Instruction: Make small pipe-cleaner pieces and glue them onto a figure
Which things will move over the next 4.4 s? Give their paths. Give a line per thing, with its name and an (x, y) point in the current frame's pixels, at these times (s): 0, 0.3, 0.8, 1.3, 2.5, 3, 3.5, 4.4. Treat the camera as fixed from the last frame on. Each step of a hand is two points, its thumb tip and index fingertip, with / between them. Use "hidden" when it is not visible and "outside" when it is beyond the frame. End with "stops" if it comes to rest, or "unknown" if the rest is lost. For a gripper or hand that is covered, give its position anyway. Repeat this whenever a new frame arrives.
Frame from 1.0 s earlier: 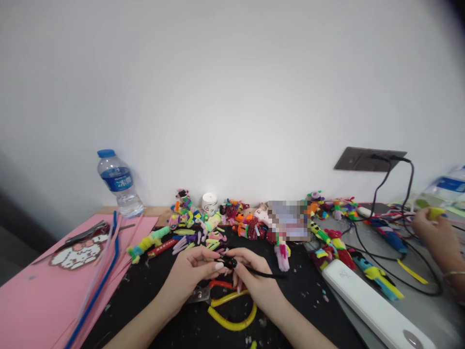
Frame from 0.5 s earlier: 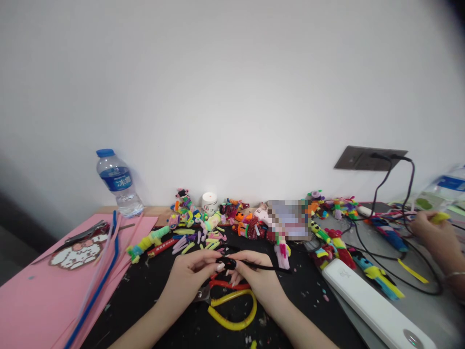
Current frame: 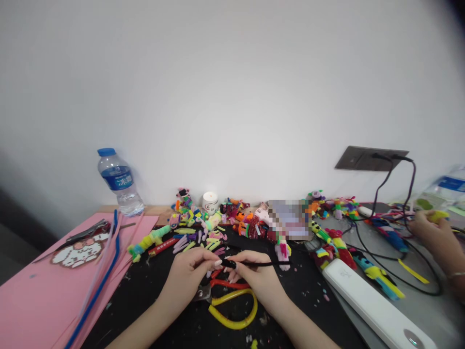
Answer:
black pipe cleaner: (241, 264) (242, 258) (241, 266) (240, 267) (235, 272) (235, 277) (236, 267) (235, 266)
left hand: (217, 260)/(219, 266) (217, 252)/(216, 243) (215, 246)/(219, 262) (220, 251)/(221, 266) (235, 294)/(224, 309) (234, 303)/(222, 317) (227, 275)/(225, 284) (226, 276)/(226, 283)
right hand: (232, 261)/(228, 262) (236, 256)/(236, 258) (230, 262)/(233, 277) (231, 263)/(229, 281) (234, 263)/(239, 285) (228, 273)/(236, 293) (236, 257)/(239, 278) (236, 257)/(238, 277)

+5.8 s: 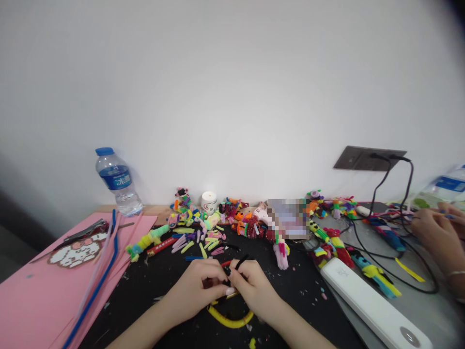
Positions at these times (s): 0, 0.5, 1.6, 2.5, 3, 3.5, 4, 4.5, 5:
black pipe cleaner: (230, 271) (230, 268) (226, 263) (227, 262) (225, 261) (221, 256) (222, 267) (227, 263) (223, 283)
left hand: (232, 288)/(222, 299) (227, 274)/(217, 286) (220, 260)/(220, 261) (222, 266)/(219, 262) (220, 260)/(218, 256) (222, 256)/(223, 267) (227, 258)/(218, 276) (225, 262)/(216, 279) (231, 305)/(222, 320)
right hand: (228, 269)/(232, 290) (234, 261)/(235, 279) (233, 263)/(231, 281) (232, 262)/(227, 259) (231, 261)/(228, 259) (232, 263)/(225, 258) (228, 274)/(219, 277) (234, 261)/(237, 276) (226, 277)/(234, 290)

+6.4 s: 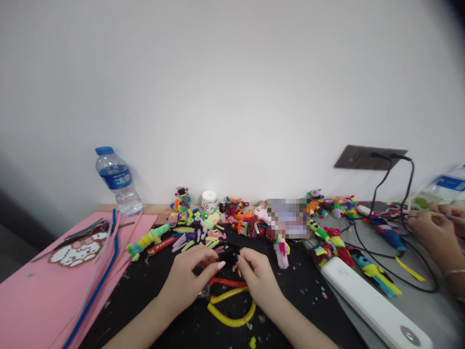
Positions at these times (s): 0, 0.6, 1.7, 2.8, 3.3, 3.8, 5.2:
black pipe cleaner: (228, 257) (227, 257) (227, 256) (199, 227) (185, 214) (198, 223) (198, 228)
red and yellow scissors: (217, 294) (217, 294) (217, 294) (213, 290) (233, 266) (232, 261) (235, 259)
left hand: (220, 262)/(220, 264) (220, 259)/(221, 269) (222, 262)/(223, 275) (198, 234)/(196, 236) (180, 224)/(181, 227) (197, 232)/(192, 234) (207, 240)/(201, 248)
right hand: (236, 257)/(239, 274) (232, 260)/(235, 266) (233, 259)/(237, 249) (235, 305)/(226, 287) (238, 281)/(241, 278) (246, 262)/(229, 291) (239, 249)/(237, 288)

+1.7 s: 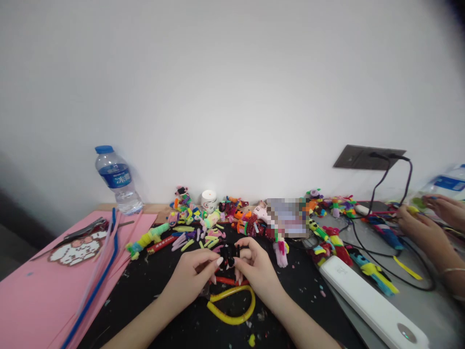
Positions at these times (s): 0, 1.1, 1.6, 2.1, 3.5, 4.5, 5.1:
black pipe cleaner: (227, 255) (199, 226) (184, 213) (198, 222) (198, 227) stops
red and yellow scissors: (216, 292) (213, 287) (233, 264) (232, 258) (235, 257) (245, 245) (244, 246)
left hand: (222, 260)/(223, 273) (197, 233)/(196, 235) (180, 223)/(181, 226) (197, 230)/(192, 233) (207, 239)/(201, 247) (193, 229)/(188, 231) (198, 233)/(194, 227)
right hand: (232, 258)/(237, 248) (234, 303)/(226, 285) (237, 279)/(241, 276) (245, 261)/(228, 290) (239, 248)/(237, 286) (251, 239)/(240, 267) (250, 239)/(241, 269)

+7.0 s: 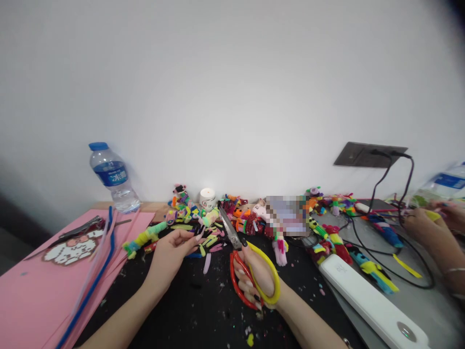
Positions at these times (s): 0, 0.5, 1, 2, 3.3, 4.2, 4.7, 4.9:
black pipe cleaner: (201, 234) (192, 227) hidden hidden hidden hidden hidden hidden
red and yellow scissors: (238, 248) (244, 243) (244, 242) (218, 288) (213, 302) stops
pink hot glue gun: (261, 208) (261, 208) (261, 208) (261, 208) (263, 210) (274, 206) (274, 218) (283, 219)
left hand: (200, 236)/(194, 237) (190, 231)/(187, 231) (177, 234)/(184, 232) (171, 227)/(177, 218) (197, 242)/(204, 235) (199, 245)/(208, 237) (223, 255)/(237, 243) (235, 248)/(252, 231)
right hand: (243, 238)/(239, 272) (248, 235)/(241, 264) (248, 235)/(242, 263) (226, 302)/(228, 280) (271, 216)/(269, 211) (275, 213)/(281, 208) (274, 230)/(270, 217) (280, 227)/(278, 215)

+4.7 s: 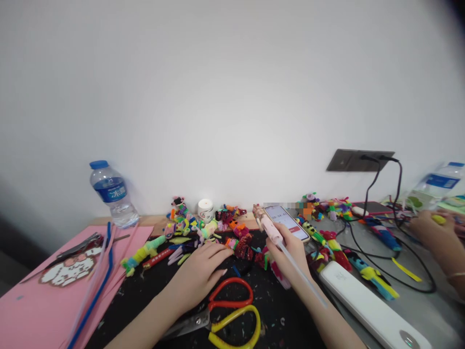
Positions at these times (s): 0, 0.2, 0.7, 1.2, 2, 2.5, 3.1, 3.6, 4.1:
pink hot glue gun: (270, 228) (279, 229) (289, 229) (292, 229) (288, 230) (279, 233) (270, 244) (257, 254) hidden
dark red and orange pipe-cleaner figure: (241, 246) (245, 243) (250, 228) (256, 232) (249, 230) stops
pipe-cleaner figure with pink legs: (273, 267) (273, 267) (273, 267) (272, 256) (271, 242) stops
short black pipe-cleaner piece: hidden hidden hidden hidden hidden (191, 237) (232, 266) stops
left hand: (222, 268)/(235, 255) (234, 259)/(250, 242) (246, 237)/(256, 231) (263, 258)/(268, 230) (242, 247)/(247, 246) (188, 240)/(188, 243) (229, 270)/(229, 280) (229, 274)/(233, 285) (229, 269)/(232, 272)
right hand: (271, 240)/(267, 226) (276, 237)/(274, 224) (284, 234)/(282, 223) (286, 234)/(285, 224) (282, 235)/(280, 227) (275, 240)/(272, 229) (255, 254)/(249, 252) (247, 268)/(245, 269) unknown

